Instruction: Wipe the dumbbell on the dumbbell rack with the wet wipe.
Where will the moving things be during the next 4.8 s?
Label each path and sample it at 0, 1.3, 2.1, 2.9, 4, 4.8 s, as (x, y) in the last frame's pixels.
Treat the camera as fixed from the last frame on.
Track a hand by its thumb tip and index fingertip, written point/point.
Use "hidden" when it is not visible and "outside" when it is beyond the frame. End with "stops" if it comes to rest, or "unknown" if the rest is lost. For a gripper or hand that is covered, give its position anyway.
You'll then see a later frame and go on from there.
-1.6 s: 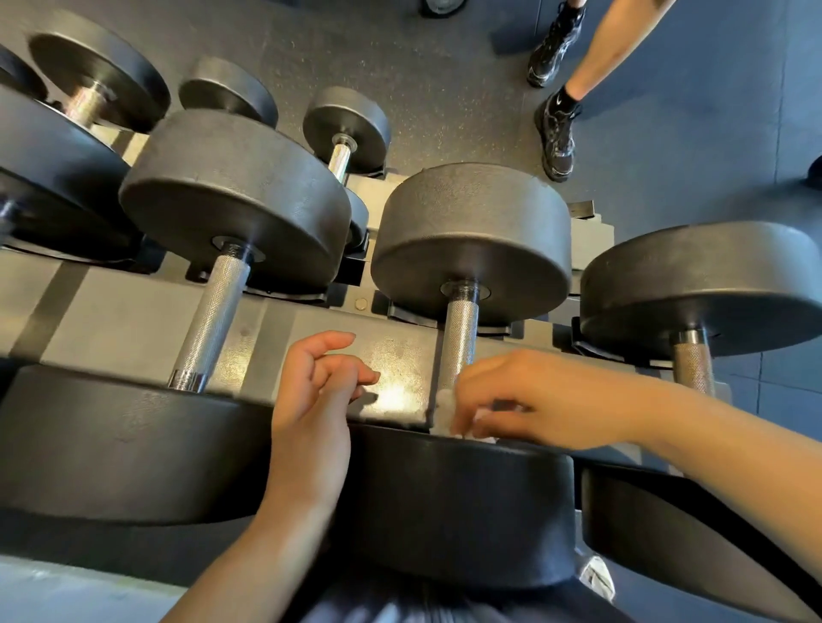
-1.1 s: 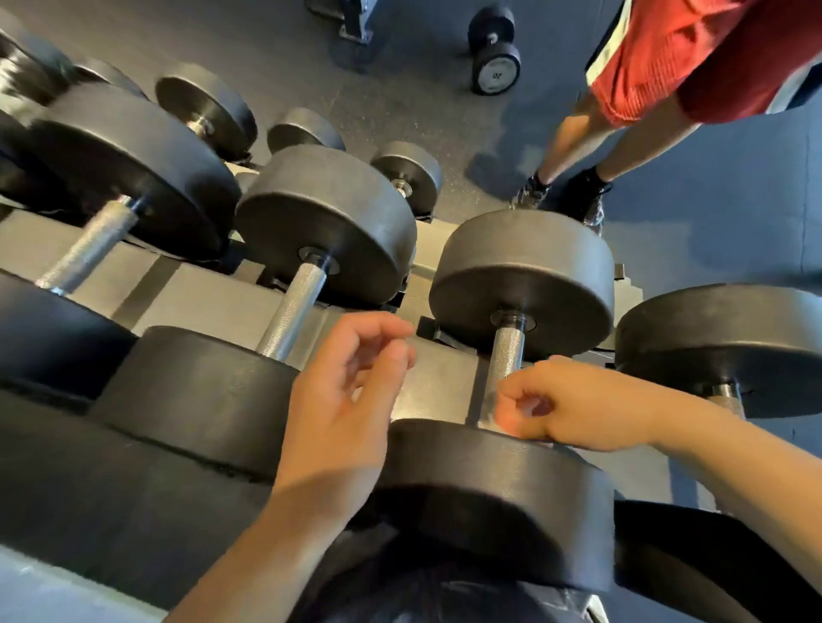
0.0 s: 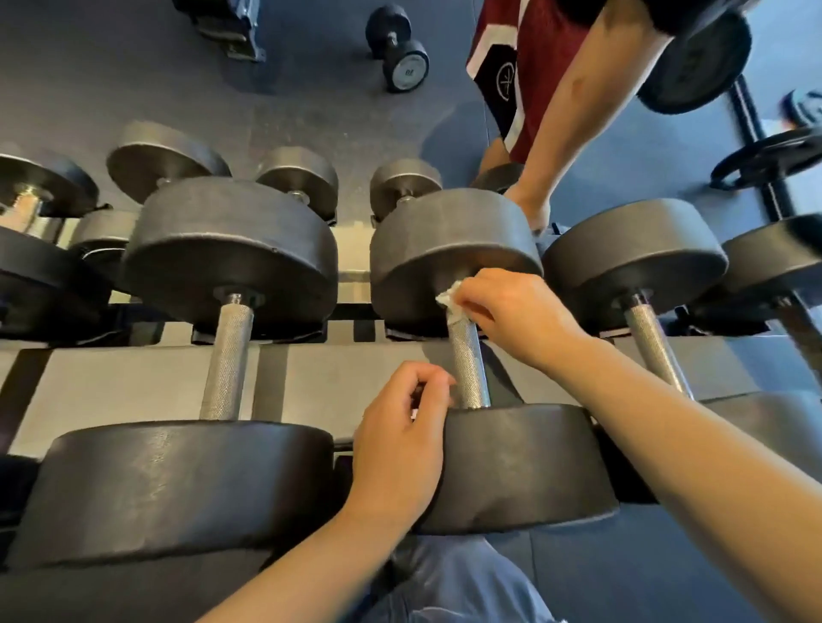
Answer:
white wet wipe: (451, 301) (443, 301) (450, 297) hidden (439, 314) (473, 393)
left hand: (441, 368)/(460, 385) (390, 374)/(399, 358) (384, 374)/(398, 358) (383, 367)/(392, 354) (423, 359)/(438, 351) (418, 356)/(426, 337)
right hand: (465, 308)/(463, 309) (475, 333)/(456, 311) (466, 314)/(436, 295) (443, 317)/(438, 308) (456, 311)/(422, 308) (501, 389)/(457, 401)

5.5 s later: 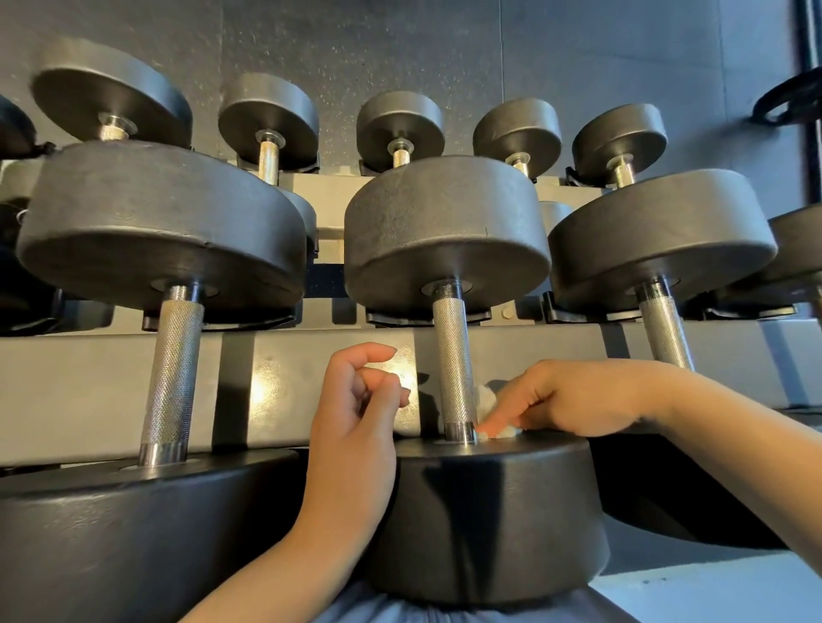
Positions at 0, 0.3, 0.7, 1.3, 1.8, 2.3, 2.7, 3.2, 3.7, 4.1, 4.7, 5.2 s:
white wet wipe: (489, 409) (470, 416) (414, 407) (426, 412) (471, 308) (476, 384) (477, 387) (403, 405) (101, 418) (140, 430) (127, 464) (122, 447)
left hand: (395, 375)/(401, 354) (394, 375)/(400, 352) (374, 375)/(379, 350) (368, 374)/(369, 353) (381, 371)/(386, 354) (374, 373)/(382, 350) (370, 367)/(380, 347) (353, 392)/(372, 378) outside/(7, 434) (31, 379)/(43, 378) (4, 381)/(41, 341) (5, 384)/(28, 339)
right hand: (506, 421)/(470, 441) (497, 420)/(446, 438) (426, 415)/(419, 416) (456, 416)/(418, 439) (466, 315)/(447, 319) (476, 390)/(446, 389) (488, 401)/(469, 406) (412, 397)/(396, 405) (104, 448)/(100, 442) (167, 438)/(159, 423) (135, 450)/(106, 447) (165, 447)/(130, 463)

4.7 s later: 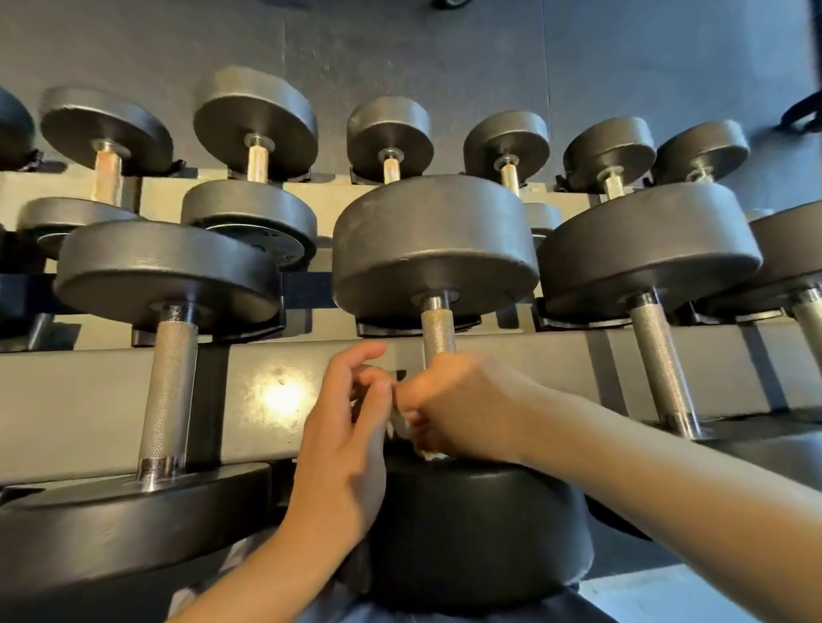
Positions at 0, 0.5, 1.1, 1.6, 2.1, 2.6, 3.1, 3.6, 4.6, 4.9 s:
white wet wipe: (430, 451) (427, 436) (436, 436) (474, 427) (470, 424) (472, 346) (424, 308) (441, 426) (412, 311) (443, 299)
left hand: (386, 378)/(392, 345) (382, 381)/(382, 343) (374, 374)/(375, 345) stops
right hand: (423, 440)/(419, 436) (471, 435)/(435, 449) (471, 438)/(447, 445) (479, 431)/(467, 441) (471, 440)/(474, 436) (495, 328)/(471, 312) (426, 310)/(424, 303) (439, 423)/(421, 423) (435, 321)/(428, 311) (455, 320)/(459, 309)

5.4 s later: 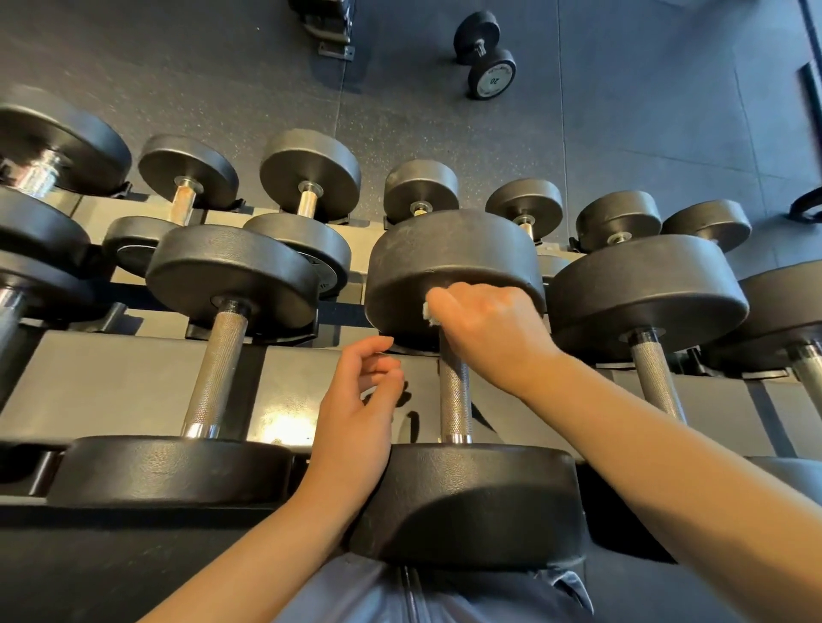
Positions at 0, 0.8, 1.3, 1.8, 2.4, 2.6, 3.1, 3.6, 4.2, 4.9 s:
white wet wipe: (428, 312) (462, 320) hidden hidden (435, 335) (431, 342) (425, 325) (472, 350) (455, 333) (458, 327)
left hand: (397, 364)/(399, 338) (397, 364)/(399, 338) (395, 363)/(401, 343) (391, 361)/(392, 338) (400, 361)/(403, 337) (399, 362)/(403, 339) (395, 364)/(398, 340) (397, 368)/(407, 351) (401, 370)/(415, 367) (407, 365)/(421, 367)
right hand: (443, 323)/(438, 310) (468, 340)/(471, 319) (466, 339)/(475, 319) (411, 340)/(403, 332) (443, 336)/(431, 318) (432, 336)/(430, 334) (452, 347)/(447, 333) (485, 339)/(468, 331) (476, 333)/(474, 323) (463, 342)/(466, 326)

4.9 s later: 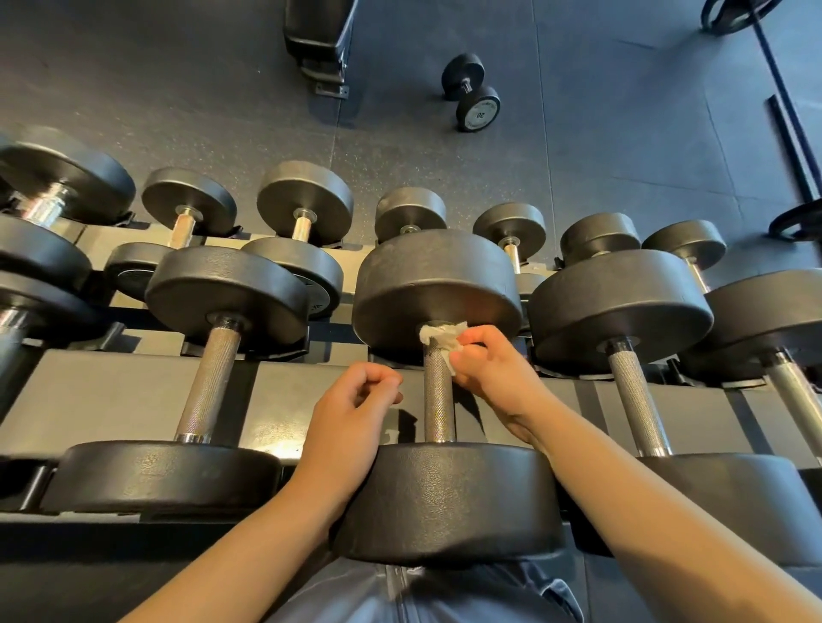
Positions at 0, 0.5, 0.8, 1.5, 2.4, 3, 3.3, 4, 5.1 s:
white wet wipe: (442, 339) (420, 346) (422, 362) (426, 403) (216, 395) (169, 413) (203, 424) (193, 430) (219, 328)
left hand: (391, 374)/(404, 376) (387, 374)/(400, 376) (379, 376)/(394, 375) (367, 376)/(381, 370) (154, 420)/(171, 428) (90, 380)/(98, 429) (123, 388)/(110, 433) (122, 383)/(124, 359) (111, 382)/(113, 357)
right hand: (446, 353)/(449, 338) (442, 365)/(411, 344) (399, 372)/(400, 359) (417, 415)/(422, 426) (228, 403)/(184, 377) (137, 421)/(159, 411) (204, 432)/(196, 432) (200, 436)/(190, 432) (236, 347)/(226, 315)

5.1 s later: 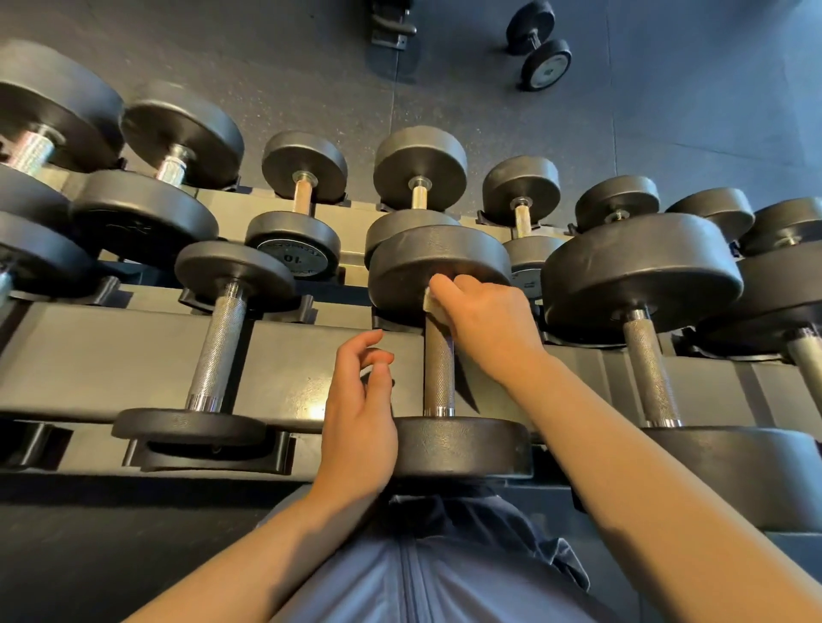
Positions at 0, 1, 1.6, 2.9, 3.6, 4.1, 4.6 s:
white wet wipe: (433, 306) (439, 364) (414, 341) (443, 303) (456, 302) (410, 302) hidden
right hand: (448, 324)/(442, 293) (445, 355)/(434, 360) (422, 331)/(416, 329) (462, 310)/(441, 280) (452, 310)/(443, 312) (423, 316)/(416, 296) (424, 321)/(411, 306)

